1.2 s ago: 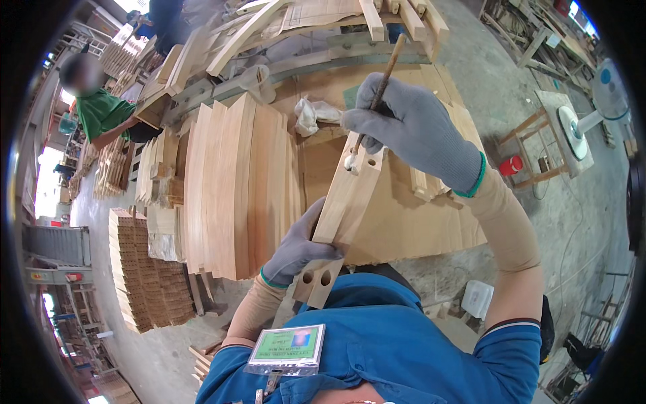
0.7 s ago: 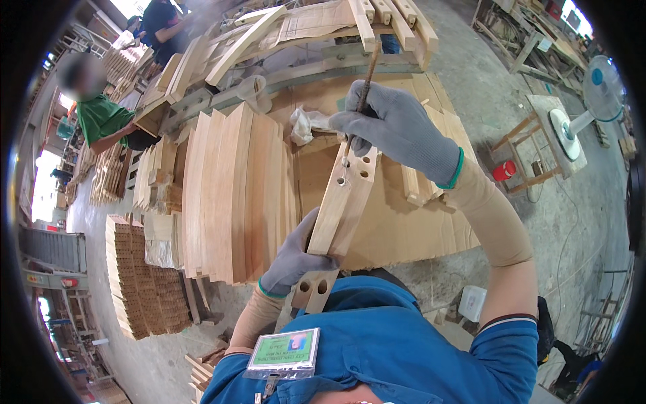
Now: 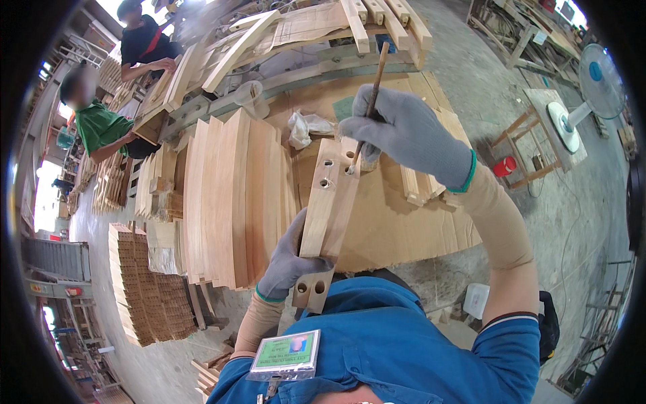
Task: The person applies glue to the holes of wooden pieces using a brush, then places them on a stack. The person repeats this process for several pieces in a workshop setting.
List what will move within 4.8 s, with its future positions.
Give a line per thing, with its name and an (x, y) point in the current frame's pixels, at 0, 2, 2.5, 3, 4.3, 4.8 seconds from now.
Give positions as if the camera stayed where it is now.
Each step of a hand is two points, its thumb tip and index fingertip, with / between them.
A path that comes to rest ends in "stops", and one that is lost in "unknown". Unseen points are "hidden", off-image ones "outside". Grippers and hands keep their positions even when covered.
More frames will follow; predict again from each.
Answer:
thin wooden glue brush: (370, 106) (374, 97) (381, 100) (326, 117) hidden hidden
pair of drilled wooden pieces: (325, 222) (310, 215) (316, 226) (275, 231) (134, 265) (126, 243)
left hand: (330, 265)/(320, 211) (313, 251)/(300, 205) (323, 263)/(305, 214) (290, 270)/(269, 214) (148, 277)/(143, 243) (168, 281)/(140, 247)
right hand: (342, 124)/(366, 131) (354, 106)/(362, 110) (359, 118)/(373, 121) (293, 145)/(314, 142) (132, 262)/(130, 227) (118, 241)/(123, 206)

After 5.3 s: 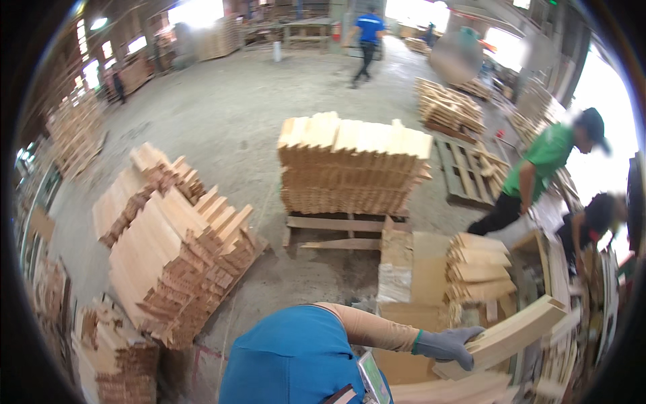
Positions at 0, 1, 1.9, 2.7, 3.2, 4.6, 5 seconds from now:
pair of drilled wooden pieces: (502, 338) (560, 288) (563, 294) stops
left hand: (468, 368)/(488, 336) (555, 290)/(554, 289) (570, 290)/(571, 266) outside/(517, 389) outside outside outside
right hand: (503, 390)/(526, 390) outside outside outside unknown

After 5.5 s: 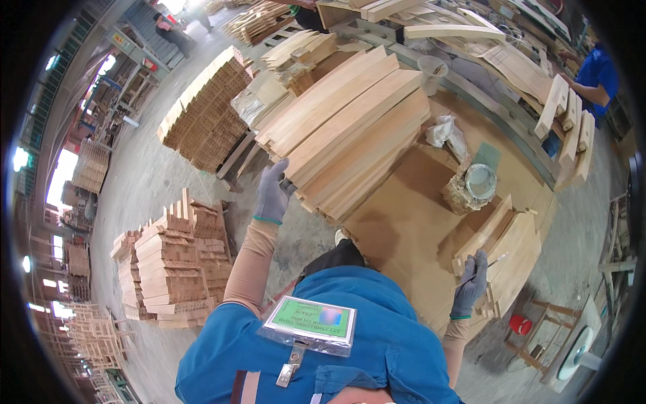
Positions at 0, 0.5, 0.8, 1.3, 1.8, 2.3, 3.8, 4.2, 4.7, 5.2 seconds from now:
thin wooden glue brush: (482, 271) (410, 214) (385, 181) hidden hidden hidden (497, 194) (502, 204) (501, 212) (492, 216)
pair of drilled wooden pieces: (351, 128) (351, 124) (356, 129) (410, 157) (429, 164) (435, 189) (349, 177) (364, 188) (367, 189) (369, 188)
left hand: (285, 165)/(281, 160) (303, 183)/(285, 167) (312, 195)/(289, 166) (366, 147)/(388, 152) (410, 136)/(420, 139) (415, 142)/(431, 148) (333, 195)/(346, 183) (343, 208)/(357, 193) (346, 209)/(360, 191) (348, 204)/(363, 188)
right hand: (472, 260)/(481, 251) (395, 207)/(403, 190) (360, 177)/(382, 158) (400, 170)/(424, 163) (391, 206)/(425, 181) (411, 225)/(435, 202) (493, 186)/(494, 191) (496, 195)/(495, 198) (496, 201)/(495, 203) (495, 212)/(493, 214)

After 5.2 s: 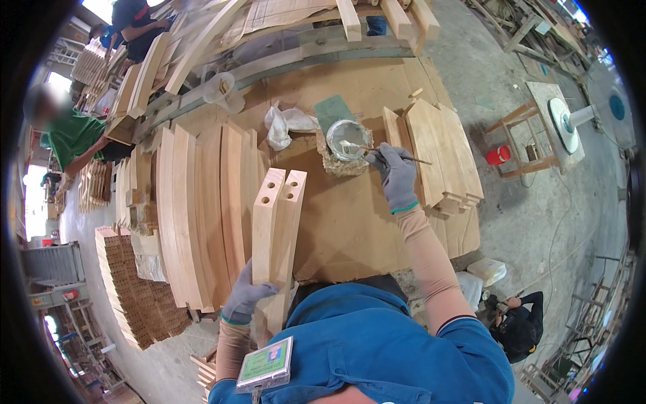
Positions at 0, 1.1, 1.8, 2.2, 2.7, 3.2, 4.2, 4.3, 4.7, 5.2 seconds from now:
thin wooden glue brush: (387, 153) (387, 175) (371, 210) (365, 231) (357, 244) (350, 249) (334, 176) (337, 177) (338, 207) (357, 226)
pair of drilled wooden pieces: (275, 250) (285, 252) (283, 271) (279, 272) (282, 276) (284, 275) (286, 281) (286, 281) (279, 271) (275, 271)
left hand: (275, 288)/(271, 256) (286, 295)/(284, 249) (285, 316)/(282, 264) (282, 320)/(277, 266) (281, 321)/(277, 269) (282, 318)/(280, 267) (293, 324)/(285, 276) (292, 324)/(285, 276) (283, 314)/(278, 267) (276, 322)/(276, 267)
right hand: (386, 146)/(386, 149) (395, 157)/(393, 170) (374, 206)/(378, 207) (360, 236)/(366, 233) (349, 253)/(356, 257) (368, 241)/(373, 242) (288, 214)/(321, 208) (291, 214)/(324, 208) (318, 213)/(346, 208) (347, 227)/(368, 236)

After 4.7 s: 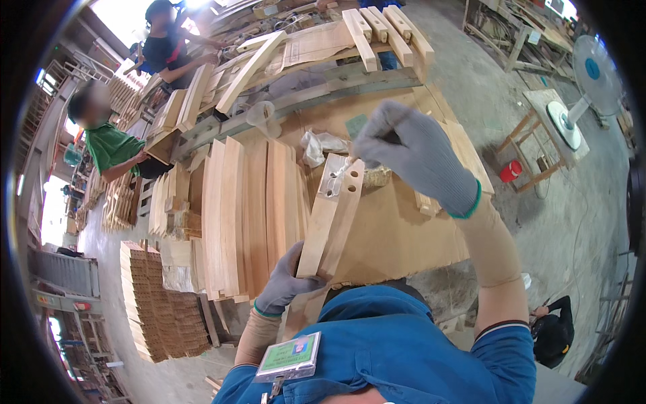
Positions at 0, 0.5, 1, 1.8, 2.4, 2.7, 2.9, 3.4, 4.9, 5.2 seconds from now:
thin wooden glue brush: (376, 141) (388, 171) (396, 167) (399, 144) (399, 144) (406, 145) (401, 154) (406, 165) (407, 167) (402, 173)
pair of drilled wooden pieces: (322, 244) (319, 243) (321, 241) (302, 242) (299, 237) (298, 237) (299, 236) (300, 234) (316, 238) (314, 241)
left hand: (324, 283)/(320, 245) (317, 289)/(319, 244) (319, 287)/(317, 241) (308, 276)/(300, 243) (305, 271)/(297, 240) (303, 270)/(296, 240) (303, 267)/(297, 237) (303, 265)/(296, 236) (312, 281)/(309, 242) (313, 286)/(309, 243)
right hand: (364, 144)/(380, 144) (381, 175)/(396, 176) (381, 176)/(400, 181) (390, 142)/(394, 142) (391, 142)/(395, 144) (397, 143)/(398, 145) (396, 154)/(397, 155) (396, 166)/(397, 161) (411, 154)/(408, 162) (404, 168)/(407, 170)

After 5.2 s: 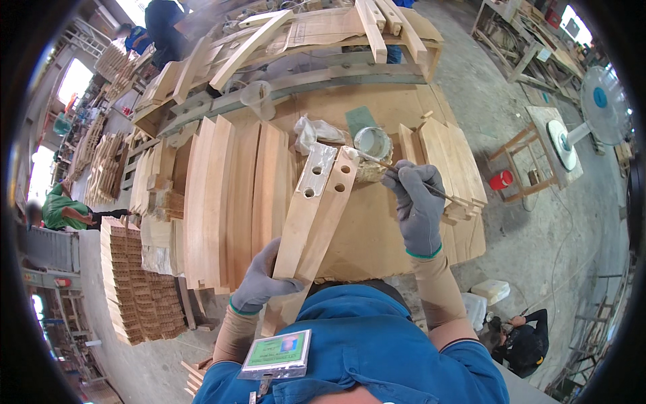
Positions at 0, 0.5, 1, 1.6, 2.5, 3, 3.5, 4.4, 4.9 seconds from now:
thin wooden glue brush: (407, 177) (400, 193) (398, 196) (406, 132) (384, 102) (407, 138) (418, 176) (358, 233) (373, 218)
pair of drilled wooden pieces: (304, 238) (306, 237) (305, 239) (310, 239) (308, 241) (299, 235) (300, 238) (295, 231) (293, 224)
left hand: (301, 287)/(298, 239) (300, 287)/(296, 239) (300, 285)/(297, 238) (305, 283)/(302, 237) (307, 282)/(301, 239) (299, 283)/(294, 236) (297, 288)/(294, 237) (303, 272)/(284, 231) (301, 266)/(284, 225)
right hand: (409, 172)/(413, 174) (402, 197)/(413, 194) (398, 202)/(410, 199) (385, 137)/(391, 144) (358, 121)/(374, 130) (427, 126)/(429, 137) (407, 177)/(417, 180) (343, 216)/(346, 217) (360, 212)/(363, 215)

